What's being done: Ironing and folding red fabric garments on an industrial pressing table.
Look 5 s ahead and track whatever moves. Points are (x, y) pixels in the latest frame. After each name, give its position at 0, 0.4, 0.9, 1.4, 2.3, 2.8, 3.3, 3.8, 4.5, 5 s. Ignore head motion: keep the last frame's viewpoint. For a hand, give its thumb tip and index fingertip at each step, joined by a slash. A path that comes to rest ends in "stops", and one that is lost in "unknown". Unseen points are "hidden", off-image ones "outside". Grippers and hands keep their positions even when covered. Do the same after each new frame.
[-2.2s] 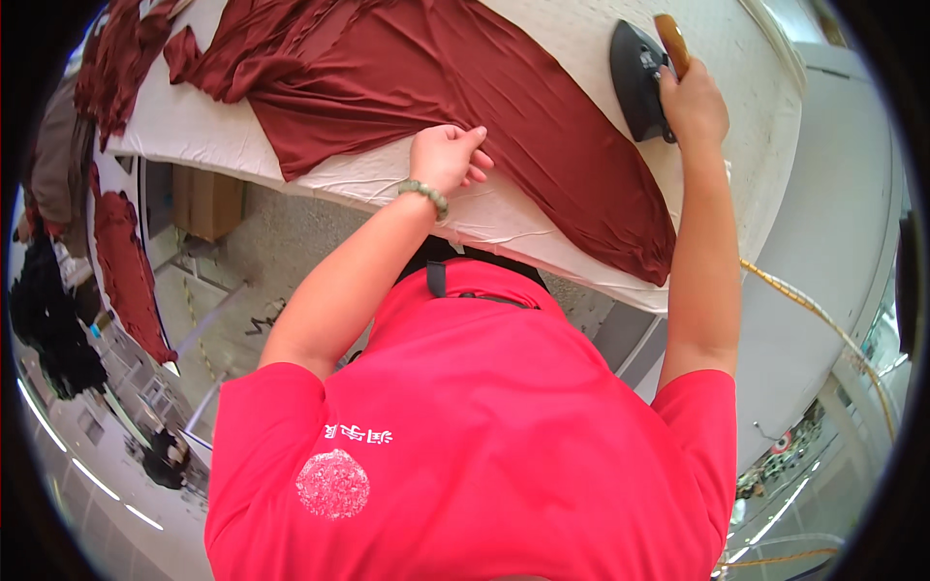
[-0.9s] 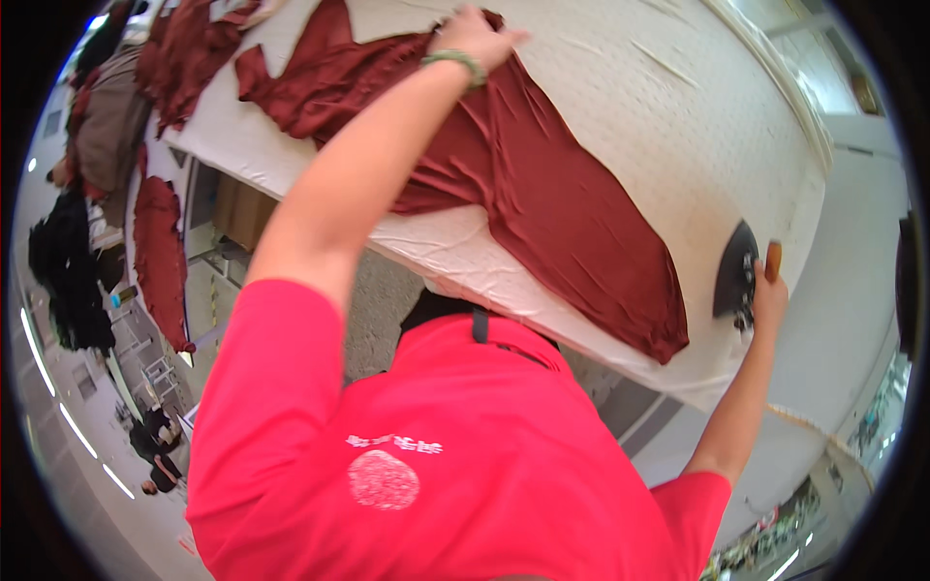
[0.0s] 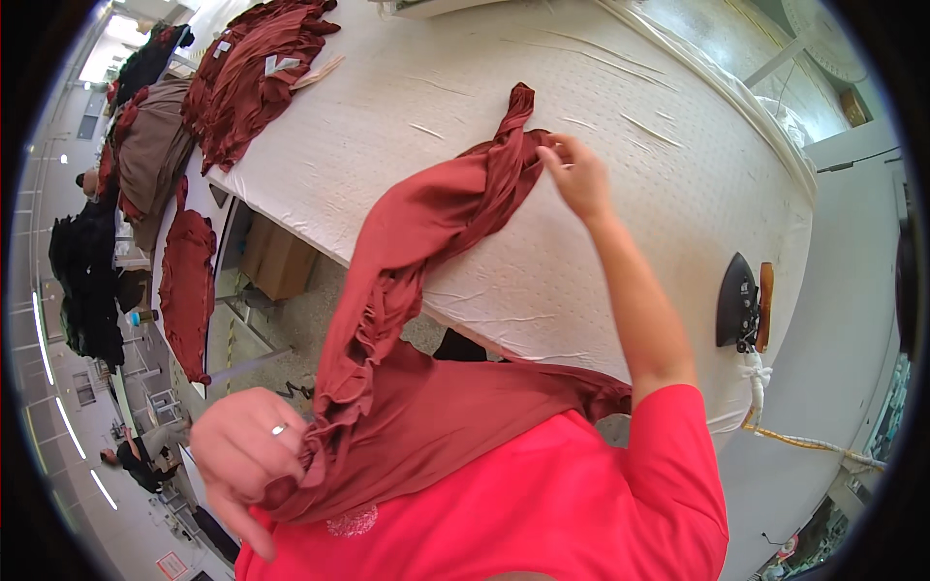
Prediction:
dark red long-sleeved blouse: (400, 290) (393, 192) (395, 93) (440, 148) (453, 167) (449, 159) (458, 127) (441, 163) (433, 168) (439, 173)
left hand: (279, 553)/(247, 490) (225, 59)/(214, 74) (263, 115)/(259, 112) (398, 211)/(384, 208) (367, 235)/(362, 241) (356, 197)/(364, 194) (304, 111)/(314, 100) (363, 230)/(353, 240) (355, 226)/(352, 225) (341, 239)/(333, 241)
right hand: (540, 152)/(552, 139) (632, 89)/(633, 92) (754, 309)/(755, 300) (673, 364)/(685, 369) (648, 379)/(656, 387) (684, 359)/(677, 365) (712, 255)/(711, 253) (661, 321)/(671, 308) (663, 317)/(670, 303) (660, 359)/(665, 343)

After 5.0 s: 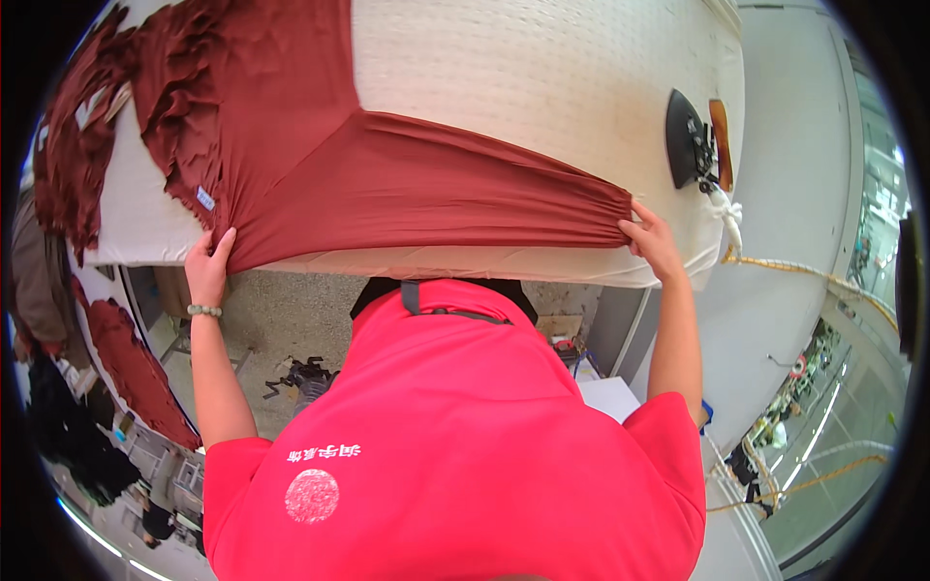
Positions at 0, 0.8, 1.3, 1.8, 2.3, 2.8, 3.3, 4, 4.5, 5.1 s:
black steam iron with wooden handle: (695, 141) (695, 141) (695, 141) (695, 141) (695, 141) (695, 141) (695, 141) (587, 120) (591, 131) (454, 103)
dark red long-sleeved blouse: (298, 109) (307, 66) (291, 57) (284, 63) (298, 85) (324, 111) (333, 140) (355, 171) (380, 180) (346, 179)
left hand: (230, 235)/(224, 240) (370, 118)/(371, 107) (367, 114)/(360, 106) (367, 110)/(356, 105) (395, 102)/(396, 99) (554, 184)/(558, 169) (614, 198)/(619, 178) (621, 201)/(624, 182) (375, 106)/(370, 97) (364, 88)/(362, 80)
right hand: (622, 221)/(621, 202) (611, 202)/(619, 200) (622, 201)/(629, 199) (621, 189)/(629, 190) (627, 176)/(635, 178) (626, 164)/(633, 165) (624, 166)/(627, 162) (609, 108)/(604, 77) (621, 132)/(605, 103) (463, 90)/(476, 73)

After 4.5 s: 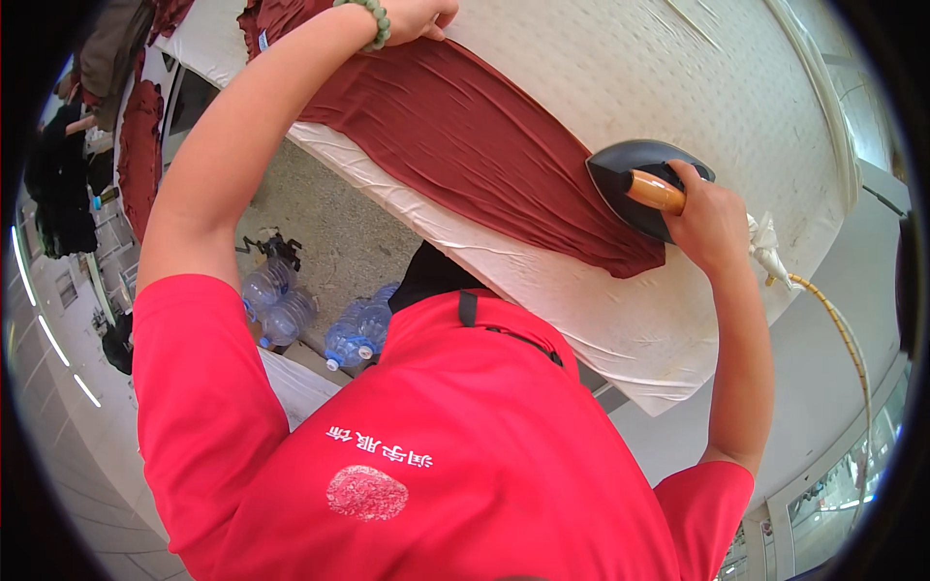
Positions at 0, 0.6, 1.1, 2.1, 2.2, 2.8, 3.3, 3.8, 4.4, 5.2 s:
black steam iron with wooden handle: (645, 186) (525, 75) (684, 100) (705, 108) (705, 108) (705, 108) (701, 103) (454, 106) (500, 100) (484, 170)
dark red long-sleeved blouse: (407, 102) (389, 89) (374, 20) outside (377, 6) (396, 41) (382, 48) (351, 40) (345, 36) (391, 44)
left hand: (444, 33)/(445, 24) (454, 19)/(457, 11) (268, 79)/(263, 74) (266, 1)/outside (294, 54)/(295, 58) (317, 98)/(301, 111) (305, 102)/(297, 117) (297, 107)/(291, 122) (284, 112)/(281, 123) (254, 98)/(259, 103)
right hand: (672, 203)/(675, 165) (534, 62)/(558, 55) (687, 72)/(716, 81) (776, 262)/(776, 254) (718, 293)/(721, 287) (678, 280)/(685, 293) (705, 109)/(744, 110) (445, 104)/(484, 87) (486, 108)/(526, 109) (533, 198)/(565, 192)

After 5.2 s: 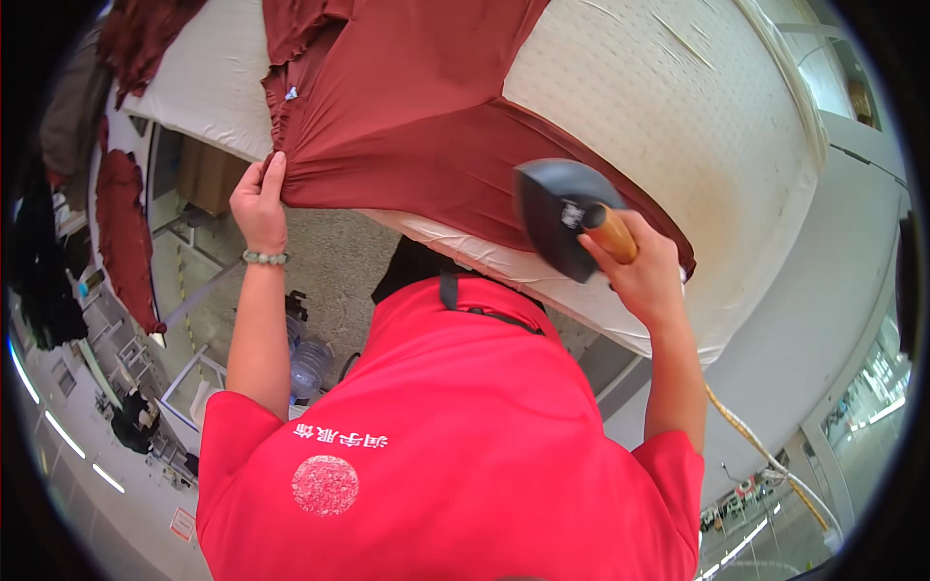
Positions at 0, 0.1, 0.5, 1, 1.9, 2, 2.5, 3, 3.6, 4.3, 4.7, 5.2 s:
black steam iron with wooden handle: (573, 218) (562, 192) (726, 213) (737, 246) (749, 259) stops
dark red long-sleeved blouse: (421, 87) (408, 88) (413, 32) (423, 12) outside hidden (427, 96) (428, 111) (421, 74) (360, 32) (342, 32) (344, 90)
left hand: (278, 158)/(284, 163) (279, 160)/(284, 163) (466, 117)/(449, 81) (577, 25)/(575, 27) unknown
right hand: (604, 232)/(623, 220) (593, 210)/(611, 194) (732, 207)/(745, 204) (749, 229)/(757, 236) (861, 107)/(856, 102) (884, 253)/(883, 246) (603, 261)/(612, 246) (621, 244)/(619, 230) (732, 213)/(728, 184) (860, 290)/(864, 250) (860, 355)/(870, 316) (854, 378)/(866, 340)

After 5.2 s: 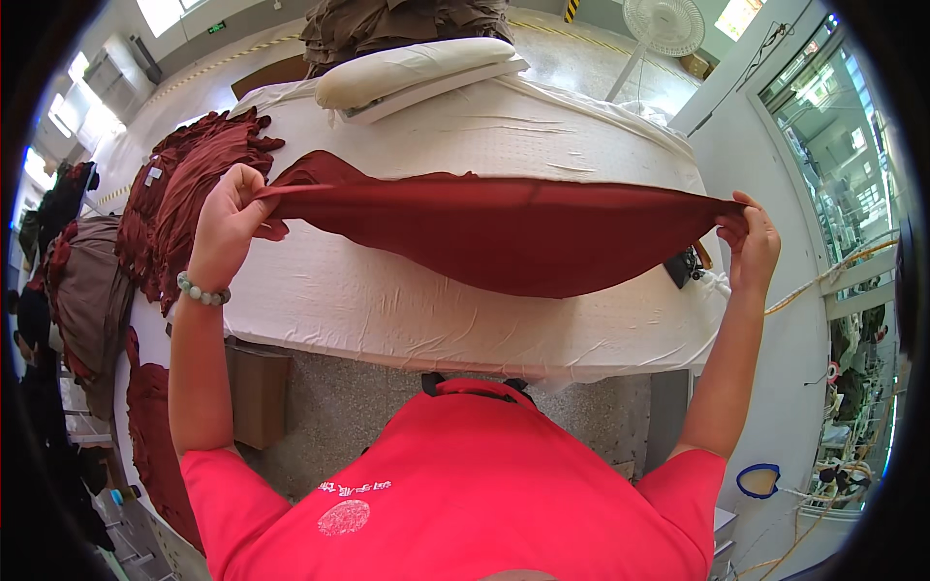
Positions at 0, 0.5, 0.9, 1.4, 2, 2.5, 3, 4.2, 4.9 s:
dark red long-sleeved blouse: (501, 229) (506, 204) (513, 146) (579, 188) (538, 82) (499, 174) (493, 207) (489, 225) (485, 212)
left hand: (267, 189)/(267, 186) (185, 148)/(205, 120) (134, 70)/(159, 36) (142, 107)/(158, 81) (295, 39)/(309, 44) (349, 223)/(360, 229) (334, 273)/(344, 280) (439, 148)/(429, 148) (443, 129)/(441, 138)
right hand: (746, 206)/(734, 190) (758, 202)/(746, 183) (830, 213)/(827, 186) (878, 300)/(872, 276) (725, 99)/(717, 95) (661, 243)/(657, 244) (674, 289)/(671, 291) (655, 138)/(662, 131) (495, 131)/(517, 112)

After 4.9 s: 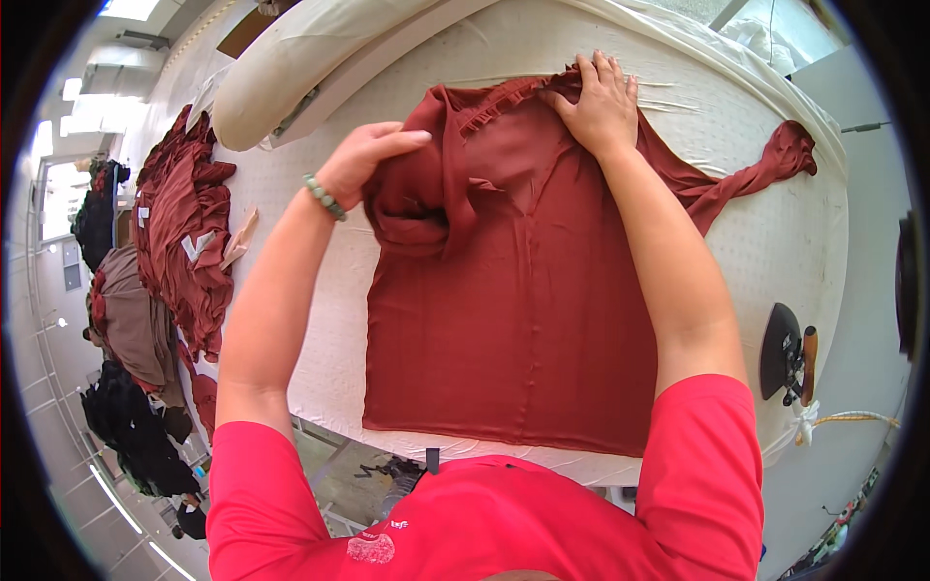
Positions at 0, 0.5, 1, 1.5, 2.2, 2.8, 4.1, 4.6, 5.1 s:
dark red long-sleeved blouse: (516, 276) (518, 283) (520, 269) (524, 274) (520, 285) (518, 336) (512, 316) (518, 310) (524, 338)
left hand: (425, 140)/(431, 145) (466, 122)/(426, 92) (467, 100)/(453, 83) (436, 148)/(441, 131) (501, 101)/(494, 88) (517, 168)/(509, 148) (369, 387)/(361, 391) (371, 401)/(362, 406) (361, 404)/(357, 412)
right hand: (547, 92)/(586, 54) (563, 90)/(589, 76) (577, 74)/(584, 69) (574, 113)/(574, 101) (482, 383)/(477, 349) (523, 432)/(528, 423) (537, 420)/(528, 431) (531, 430)/(518, 442) (683, 439)/(690, 441)

